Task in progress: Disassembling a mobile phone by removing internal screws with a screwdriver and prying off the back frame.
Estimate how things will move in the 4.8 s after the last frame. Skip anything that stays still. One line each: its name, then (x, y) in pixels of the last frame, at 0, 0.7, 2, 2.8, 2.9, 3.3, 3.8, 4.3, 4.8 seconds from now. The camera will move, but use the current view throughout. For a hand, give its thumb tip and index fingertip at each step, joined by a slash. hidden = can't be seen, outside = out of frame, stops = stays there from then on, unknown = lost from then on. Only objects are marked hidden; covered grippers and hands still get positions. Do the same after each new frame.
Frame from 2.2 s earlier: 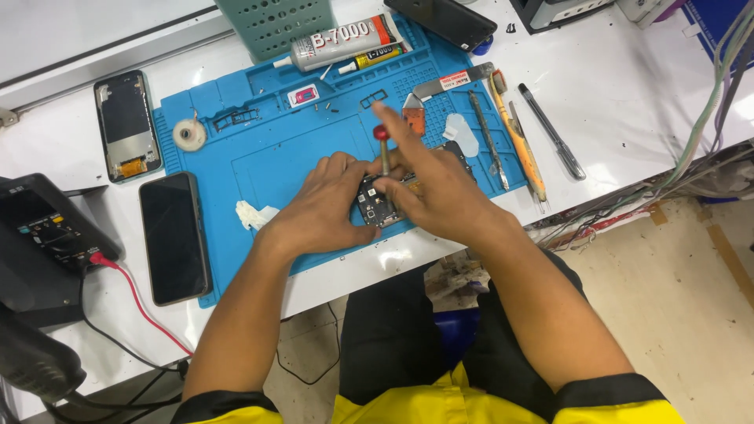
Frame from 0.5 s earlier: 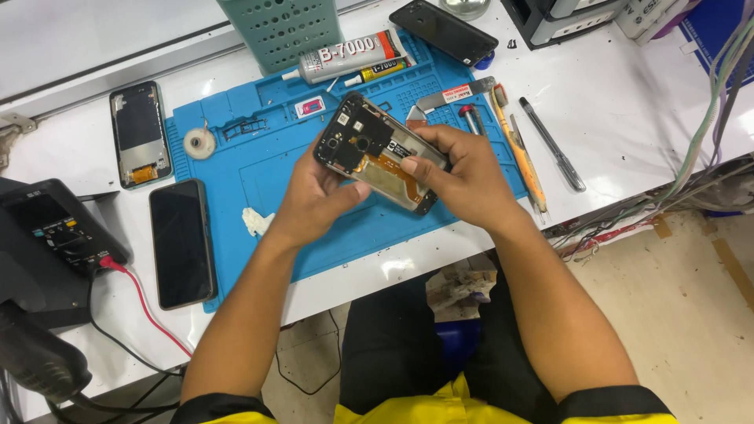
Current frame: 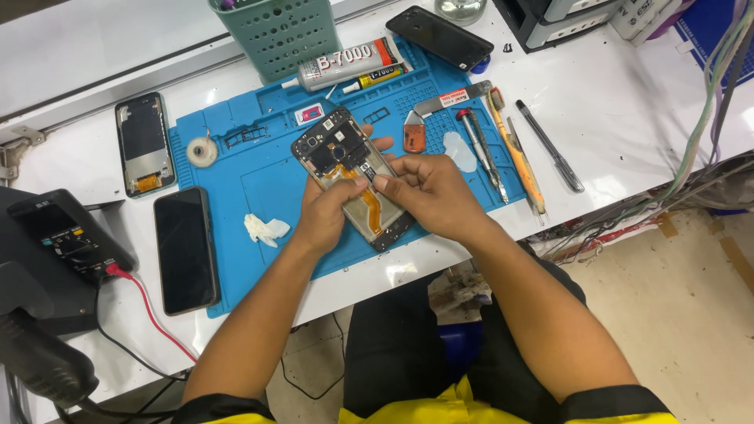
opened smartphone with cracked screen: (356, 180) (356, 184) (322, 172) (317, 167) (314, 169) (300, 180) (310, 167) stops
dark phone back cover with green sticker: (439, 39) (439, 39) (439, 39) (414, 27) (377, 69) (323, 146) (315, 160) stops
left hand: (370, 182)/(373, 131) (373, 176)/(379, 144) (315, 151)/(341, 129) (282, 139)/(333, 120) (265, 141)/(330, 119) (244, 149)/(303, 114) (245, 146)/(303, 117) (274, 143)/(312, 127) (273, 143)/(309, 112)
right hand: (377, 183)/(374, 182) (376, 180)/(385, 201) (431, 114)/(446, 93) (476, 84)/(463, 69) (450, 122)/(444, 104) (387, 183)/(381, 171) (376, 193)/(371, 182) (375, 195)/(370, 186) (354, 205)/(361, 174)

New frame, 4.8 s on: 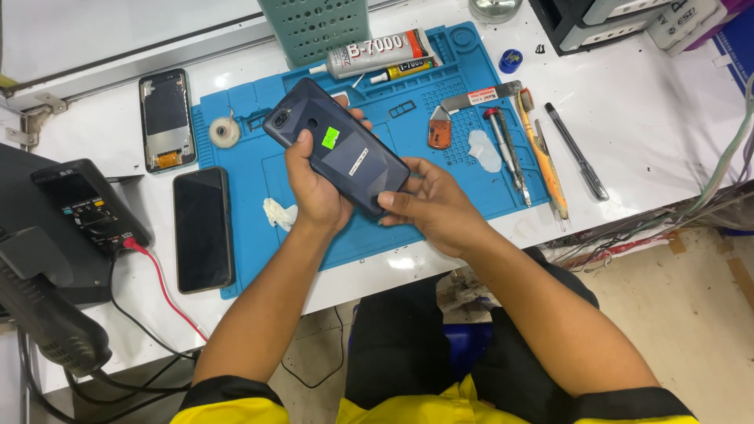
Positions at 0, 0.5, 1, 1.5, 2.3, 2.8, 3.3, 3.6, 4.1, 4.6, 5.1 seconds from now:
opened smartphone with cracked screen: (337, 152) (346, 152) (348, 150) (351, 156) (384, 185) (387, 189) (404, 181) (409, 185) (416, 191) (375, 183) (374, 203)
dark phone back cover with green sticker: (337, 150) (346, 149) (347, 148) (348, 155) (383, 184) (386, 188) (409, 192) (414, 194) (417, 193) (374, 183) (371, 202)
left hand: (306, 127)/(342, 99) (314, 129)/(355, 99) (310, 118)/(343, 134) (317, 110)/(353, 132) (368, 138)/(386, 167) (377, 141)/(388, 172) (404, 181)/(387, 186) (411, 189)/(390, 195) (371, 157)/(405, 127) (309, 125)/(358, 140) (325, 128)/(363, 156)
right hand: (379, 196)/(386, 166) (366, 216)/(372, 184) (365, 214)/(380, 186) (380, 202)/(390, 236) (403, 191)/(415, 223) (406, 190)/(415, 228) (456, 164)/(410, 151) (461, 167)/(419, 165) (454, 140)/(417, 149) (419, 174)/(399, 198) (387, 205)/(406, 240)

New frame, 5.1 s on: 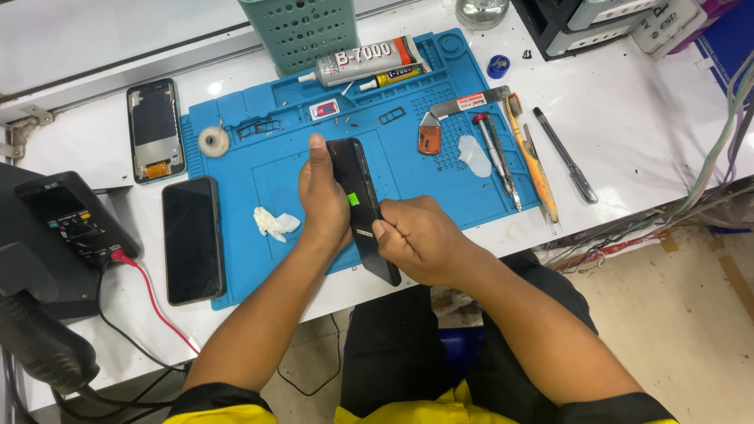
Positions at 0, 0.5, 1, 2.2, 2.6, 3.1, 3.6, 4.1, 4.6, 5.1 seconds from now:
opened smartphone with cracked screen: (363, 210) (377, 220) (354, 203) (385, 124) (367, 116) (416, 142) (443, 151) (472, 152) (479, 158) (480, 160)
dark phone back cover with green sticker: (359, 210) (374, 220) (350, 203) (385, 124) (367, 116) (417, 143) (447, 152) hidden hidden hidden
left hand: (312, 135)/(351, 162) (331, 138)/(371, 172) (304, 130)/(344, 160) (354, 143)/(387, 164) (340, 136)/(360, 158) (393, 173)/(384, 182) (420, 194)/(405, 197) (440, 212)/(433, 166) (429, 205)/(434, 170) (435, 210)/(439, 172)
right hand: (376, 212)/(396, 246) (391, 199)/(405, 239) (369, 221)/(393, 249) (416, 165)/(414, 203) (399, 178)/(389, 208) (448, 139)/(449, 88) (430, 166)/(449, 120) (491, 139)/(473, 103) (505, 132)/(463, 100) (529, 123)/(458, 97)

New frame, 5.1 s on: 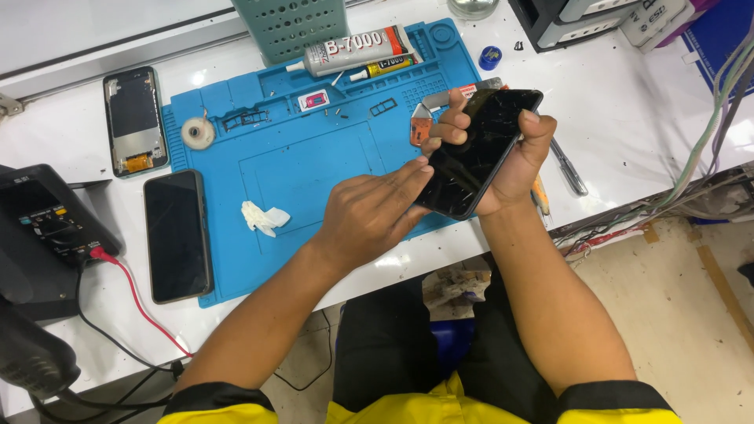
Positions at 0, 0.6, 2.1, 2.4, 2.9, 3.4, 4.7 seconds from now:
opened smartphone with cracked screen: (475, 153) (447, 165) (446, 167) (455, 155) (430, 174) (369, 139) (376, 155)
left hand: (429, 204)/(433, 166) (450, 229)/(450, 190) (424, 219)/(432, 191) (439, 227)/(448, 193) (423, 182)/(411, 148) (376, 142)/(375, 151) (396, 156)/(391, 155)
right hand: (523, 116)/(452, 89) (477, 128)/(409, 119) (481, 143)/(431, 122) (492, 136)/(432, 96) (462, 155)/(418, 120) (410, 153)/(399, 129) (440, 146)/(434, 154)

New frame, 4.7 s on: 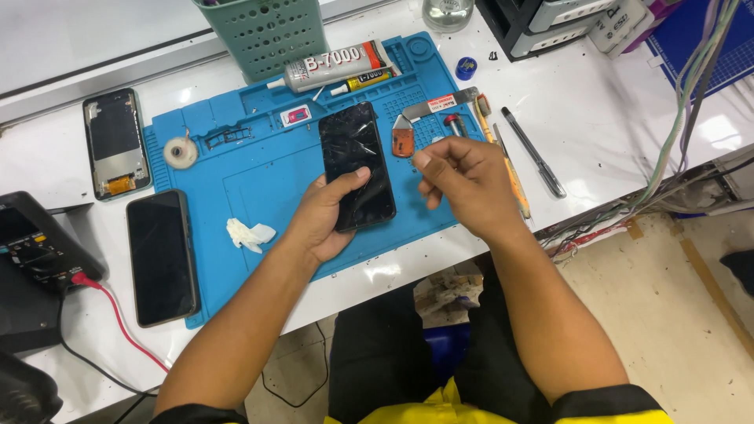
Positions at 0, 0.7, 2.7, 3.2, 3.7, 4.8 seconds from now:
opened smartphone with cracked screen: (357, 167) (360, 166) (347, 167) (349, 166) (339, 158) (334, 156)
left hand: (377, 167)/(372, 166) (379, 173)/(374, 170) (360, 174)/(356, 162) (364, 172)/(362, 161) (369, 172)/(359, 158) (371, 175)/(355, 166)
right hand: (419, 156)/(414, 164) (431, 150)/(426, 154) (672, 5)/(693, 19) unknown

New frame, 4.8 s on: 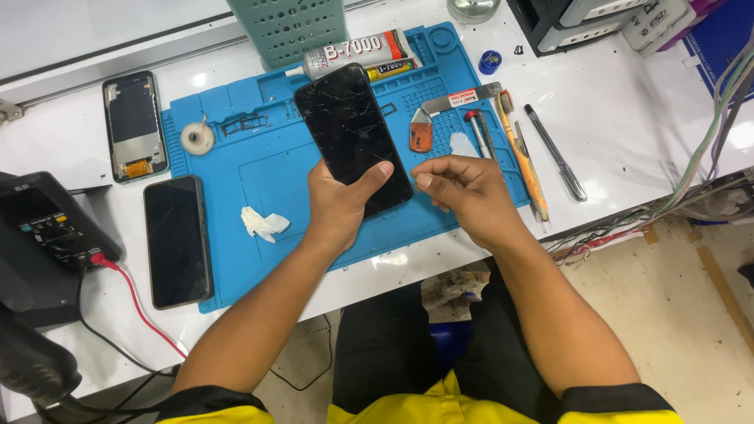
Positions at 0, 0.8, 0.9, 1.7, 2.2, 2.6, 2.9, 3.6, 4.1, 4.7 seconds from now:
opened smartphone with cracked screen: (353, 141) (353, 143) (354, 142) (357, 147) (357, 148) (354, 148) (361, 149) (367, 153) (360, 149) (369, 153)
left hand: (389, 162)/(373, 153) (389, 161)/(372, 154) (389, 159)/(372, 154) (393, 160)/(376, 159) (389, 163)/(376, 160) (386, 159)/(373, 154) (397, 173)/(381, 164) (396, 171)/(381, 164) (391, 167)/(376, 160) (399, 179)/(389, 165)
right hand: (422, 177)/(415, 172) (410, 182)/(409, 177) (412, 182)/(408, 176) (409, 177)/(409, 178) (410, 184)/(408, 175) (408, 197)/(407, 180) (411, 205)/(410, 194) (404, 197)/(405, 201) (393, 220)/(403, 195) (402, 209)/(412, 209)

